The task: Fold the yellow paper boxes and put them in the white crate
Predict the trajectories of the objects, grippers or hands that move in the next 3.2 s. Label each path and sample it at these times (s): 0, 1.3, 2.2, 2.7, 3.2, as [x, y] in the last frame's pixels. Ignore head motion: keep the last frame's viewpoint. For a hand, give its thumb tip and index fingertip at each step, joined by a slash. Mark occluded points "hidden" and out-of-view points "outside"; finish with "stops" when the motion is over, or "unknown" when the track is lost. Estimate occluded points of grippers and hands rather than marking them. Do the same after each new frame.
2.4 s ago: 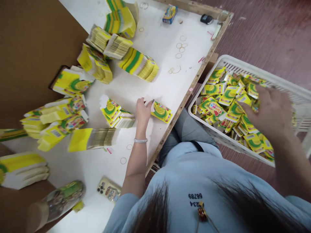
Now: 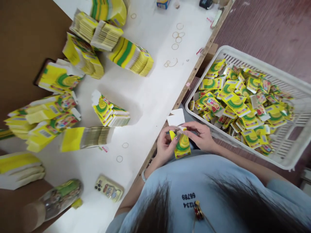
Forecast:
yellow paper box: [180, 139] [195, 132] hidden hidden hidden
left hand: [176, 137]/[175, 130] [175, 126]/[176, 114] [189, 115]/[192, 107] [202, 118]/[208, 114] [211, 125]/[220, 122]
right hand: [182, 132]/[180, 129] [199, 120]/[192, 116] [261, 115]/[279, 107] [274, 123]/[290, 124] unknown

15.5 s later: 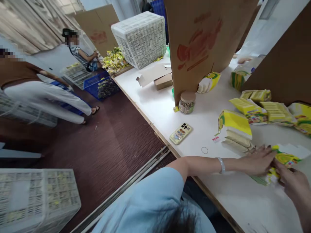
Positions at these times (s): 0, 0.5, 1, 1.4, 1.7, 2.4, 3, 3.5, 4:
stack of flat yellow boxes: [281, 163] [270, 159] [290, 206] [297, 205] outside outside outside stops
small bunch of flat yellow boxes: hidden hidden hidden hidden hidden hidden outside outside [259, 230]
left hand: [272, 166]/[277, 145] [266, 168]/[265, 148] [270, 192]/[275, 161] [278, 204]/[282, 175] [280, 193]/[286, 174] [284, 195]/[291, 178] outside outside [271, 232]/outside

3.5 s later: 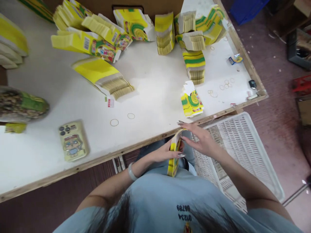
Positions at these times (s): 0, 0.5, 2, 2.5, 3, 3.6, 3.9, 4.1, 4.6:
small bunch of flat yellow boxes: [175, 153] [171, 138] [163, 115] [163, 115] hidden hidden hidden hidden hidden
small bunch of flat yellow boxes: hidden hidden [173, 156] [168, 139] [164, 119] stops
left hand: [184, 158]/[182, 150] [173, 132]/[179, 134] [183, 160]/[184, 151] [166, 125]/[168, 124] [160, 113]/[151, 104] [163, 114]/[151, 100] [164, 112]/[151, 100] [164, 113]/[151, 100] [183, 128]/[182, 115]
right hand: [184, 138]/[178, 129] [190, 123]/[191, 111] [184, 135]/[178, 130] [184, 119]/[184, 111] [170, 111]/[175, 106] [185, 102]/[203, 87] [184, 103]/[200, 88] [185, 102]/[204, 87] [174, 140]/[187, 110]

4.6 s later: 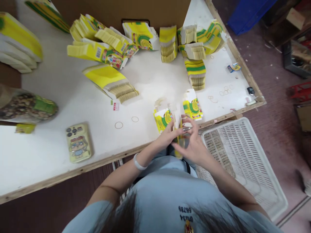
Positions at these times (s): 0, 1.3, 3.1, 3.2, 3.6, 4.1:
small bunch of flat yellow boxes: [179, 136] [169, 121] hidden [168, 128] [170, 119] [168, 118]
right hand: [177, 142]/[190, 113] [170, 124]/[169, 121] [177, 128]/[178, 118] [173, 123]/[175, 113] [178, 107]/[190, 98] [184, 108]/[193, 103]

